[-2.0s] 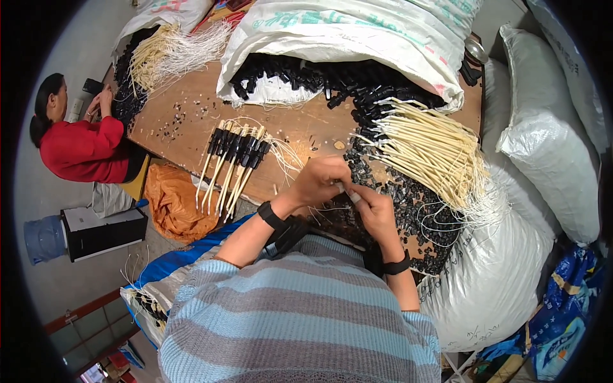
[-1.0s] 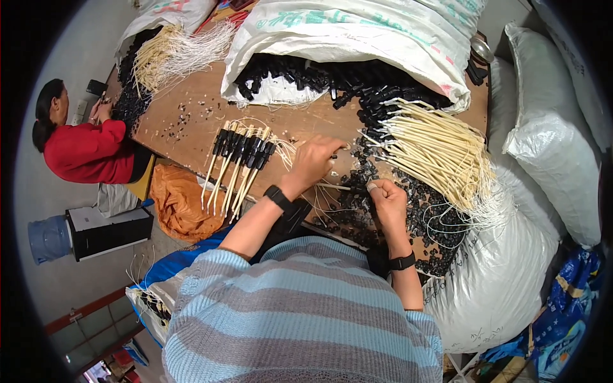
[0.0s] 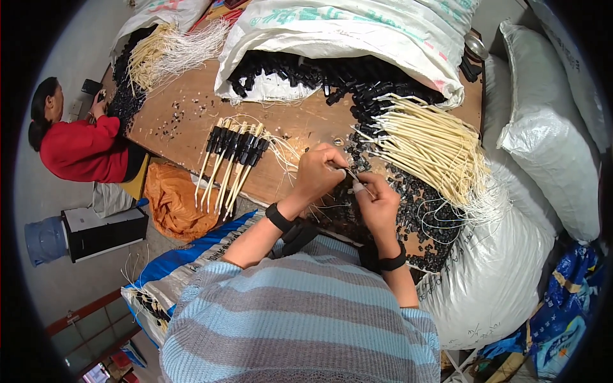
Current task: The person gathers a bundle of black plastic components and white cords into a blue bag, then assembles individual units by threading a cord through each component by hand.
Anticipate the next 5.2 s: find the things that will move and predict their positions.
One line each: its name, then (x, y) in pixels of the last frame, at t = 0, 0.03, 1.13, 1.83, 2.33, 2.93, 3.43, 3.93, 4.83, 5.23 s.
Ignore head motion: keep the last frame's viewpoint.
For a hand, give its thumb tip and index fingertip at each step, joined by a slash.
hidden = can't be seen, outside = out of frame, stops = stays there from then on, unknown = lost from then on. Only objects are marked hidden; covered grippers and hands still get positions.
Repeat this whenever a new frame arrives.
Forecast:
cream stick with black fitting and cord: (351, 180) (350, 180) (230, 144) hidden hidden (249, 141) (305, 156) (245, 137) hidden hidden
black plastic sleeve: hidden hidden hidden (348, 124) (299, 125) (299, 125) (299, 125) (299, 125) (321, 136) (325, 152)
left hand: (342, 173)/(347, 164) (342, 173)/(348, 162) (238, 144)/(235, 133) (346, 131)/(352, 116) (280, 129)/(286, 111) (244, 154)/(246, 128) (292, 165)/(303, 142) (241, 144)/(240, 132) (318, 140)/(327, 125) (312, 154)/(327, 143)
right hand: (358, 181)/(360, 176) (359, 182)/(361, 176) (336, 182)/(337, 174) (425, 183)/(429, 177) (412, 175)/(412, 166) (327, 157)/(327, 142) (327, 160)/(325, 154) (315, 173)/(307, 173) (407, 176)/(406, 164) (370, 186)/(364, 171)

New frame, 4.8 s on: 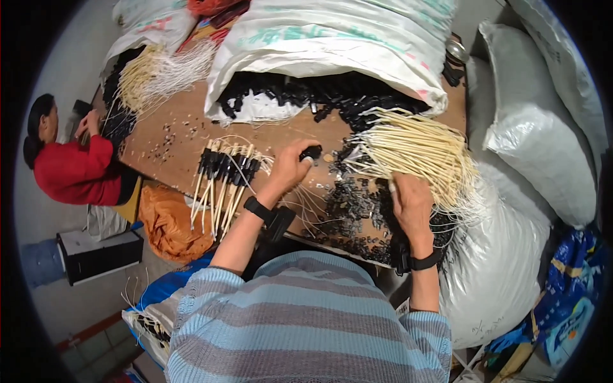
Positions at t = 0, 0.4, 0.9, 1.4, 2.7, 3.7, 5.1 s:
black plastic sleeve: (310, 153) (315, 168) (343, 186) (325, 179) (329, 195) (326, 195) (331, 210)
cream stick with white cord: hidden (336, 181) (350, 192) (336, 169) (273, 189) (274, 196) hidden
left hand: (307, 157)/(315, 141) (302, 171)/(316, 159) (323, 185)/(341, 177) (322, 184)/(327, 174) (318, 197)/(334, 184) (325, 202)/(339, 184) (324, 209)/(328, 204)
right hand: (397, 185)/(394, 174) (361, 198)/(354, 184) (362, 204)/(366, 194) (329, 207)/(337, 203) (345, 201)/(344, 193) (342, 201)/(339, 192) (341, 209)/(337, 202)

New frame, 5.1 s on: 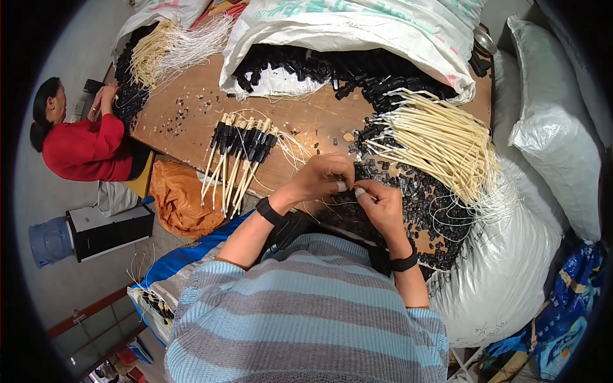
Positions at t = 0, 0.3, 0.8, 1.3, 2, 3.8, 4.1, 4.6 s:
black plastic sleeve: (351, 193) (354, 196) (366, 188) (359, 175) (352, 180) hidden hidden hidden
cream stick with white cord: hidden (325, 194) (345, 181) (306, 165) (294, 178) hidden hidden hidden
black plastic sleeve: hidden hidden hidden hidden hidden (352, 151) (350, 145) (359, 177)
cream stick with white cord: hidden hidden hidden hidden hidden hidden (386, 166) (377, 185)
left hand: (342, 191)/(347, 186) (317, 159)/(320, 153) (342, 166)/(350, 158) (358, 174)/(366, 159) (350, 186)/(361, 172) (345, 156)/(360, 142) (345, 154)/(359, 139) (349, 184)/(362, 175)
right hand: (359, 192)/(356, 185) (365, 194)/(364, 190) (374, 184)/(372, 187) (367, 177)/(364, 173) (372, 190)/(367, 175) (453, 162)/(454, 156) (408, 201)/(410, 191) (389, 184)/(393, 174)

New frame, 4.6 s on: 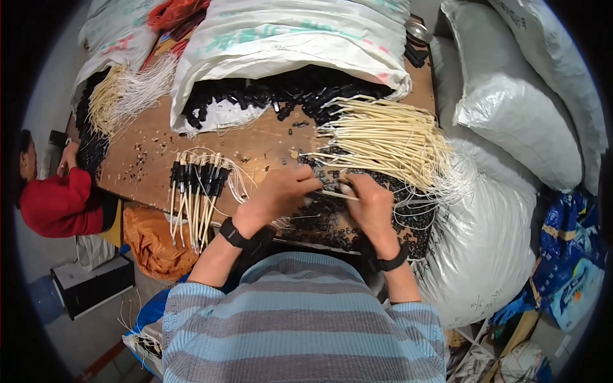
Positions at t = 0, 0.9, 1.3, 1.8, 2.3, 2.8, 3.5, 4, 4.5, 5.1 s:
black plastic sleeve: (312, 190) (299, 182) (308, 191) (307, 193) (308, 195) (313, 189) (305, 189) (307, 191) (319, 200) (324, 194)
cream stick with white cord: (331, 193) (287, 185) (256, 196) (254, 199) (255, 199) (258, 196) (262, 185) (257, 188) (290, 202) (277, 192)
left hand: (304, 199)/(315, 187) (288, 190)/(300, 174) (296, 196)/(310, 179) (294, 200)/(308, 183) (299, 201)/(312, 187) (295, 202)/(314, 176) (308, 196)/(312, 184) (305, 193)/(307, 188) (280, 162)/(291, 148) (314, 184)/(326, 174)
right hand: (343, 190)/(344, 180) (325, 191)/(324, 184) (320, 192)/(320, 186) (323, 199)/(321, 191) (323, 199)/(321, 190) (322, 202)/(320, 189) (325, 199)/(319, 186) (324, 198)/(320, 186) (329, 194)/(327, 189) (326, 184)/(323, 178)

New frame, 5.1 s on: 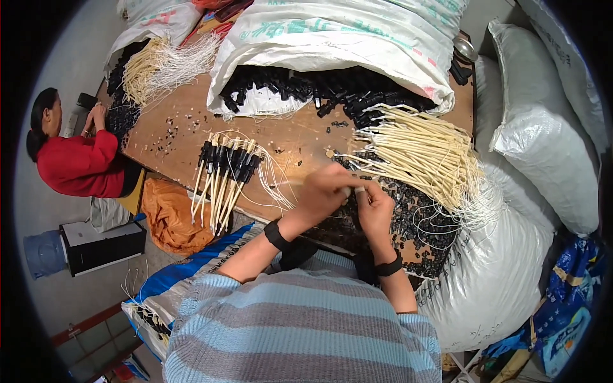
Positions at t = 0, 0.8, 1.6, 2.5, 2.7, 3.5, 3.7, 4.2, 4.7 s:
black plastic sleeve: (352, 198) (347, 193) (225, 158) hidden hidden hidden hidden hidden hidden
cream stick with white cord: (306, 189) (291, 173) (213, 178) hidden hidden hidden hidden hidden hidden
black plastic sleeve: hidden hidden hidden (320, 137) (322, 150) (316, 161) (316, 161) (335, 180) (328, 173)
cream stick with white cord: hidden hidden hidden hidden hidden (356, 188) (360, 187) (355, 182) (349, 159)
left hand: (345, 187)/(359, 179) (331, 197)/(351, 184) (230, 163)/(224, 151) (316, 144)/(327, 136) (322, 153)/(332, 144) (320, 166)/(324, 160) (318, 168)/(324, 163) (328, 187)/(339, 173) (331, 186)/(338, 177)
right hand: (356, 188)/(354, 182) (361, 207)/(355, 190) (334, 191)/(336, 181) (446, 138)/(444, 133) (440, 141)/(442, 138) (392, 215)/(390, 209) (394, 217)/(392, 211) (379, 195)/(380, 180) (343, 203)/(349, 188)

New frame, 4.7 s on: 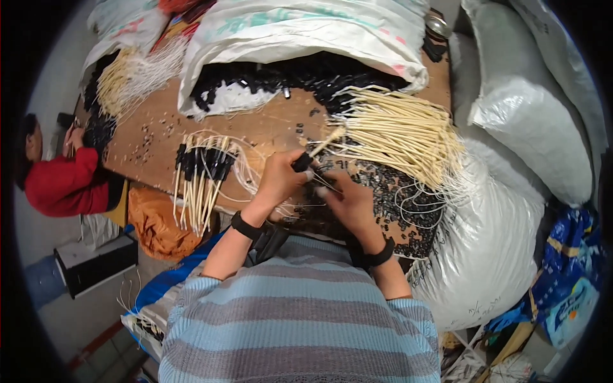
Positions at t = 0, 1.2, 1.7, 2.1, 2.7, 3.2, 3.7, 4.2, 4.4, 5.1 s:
black plastic sleeve: (302, 162) (309, 169) (320, 187) (315, 192) (328, 179) (339, 174) (328, 177) (322, 175) (321, 176) (319, 180)
cream stick with white cord: (322, 146) (324, 166) (268, 186) (281, 183) (300, 179) (334, 178) (372, 178) (365, 181) (342, 179) (263, 176)
left hand: (307, 174)/(313, 164) (298, 178)/(311, 161) (307, 191)/(324, 173) (306, 187)/(312, 185) (292, 134)/(298, 120) (329, 162)/(338, 152) (316, 174)/(327, 166) (313, 170)/(319, 163) (307, 164)/(317, 154) (307, 184)/(316, 172)
right hand: (320, 190)/(324, 175) (335, 182)/(334, 176) (326, 188)/(324, 181) (320, 192)/(316, 182) (341, 179)/(340, 174) (347, 170)/(344, 169) (338, 167)/(340, 161) (327, 177)/(331, 170) (333, 176)/(337, 169) (323, 181)/(327, 176)

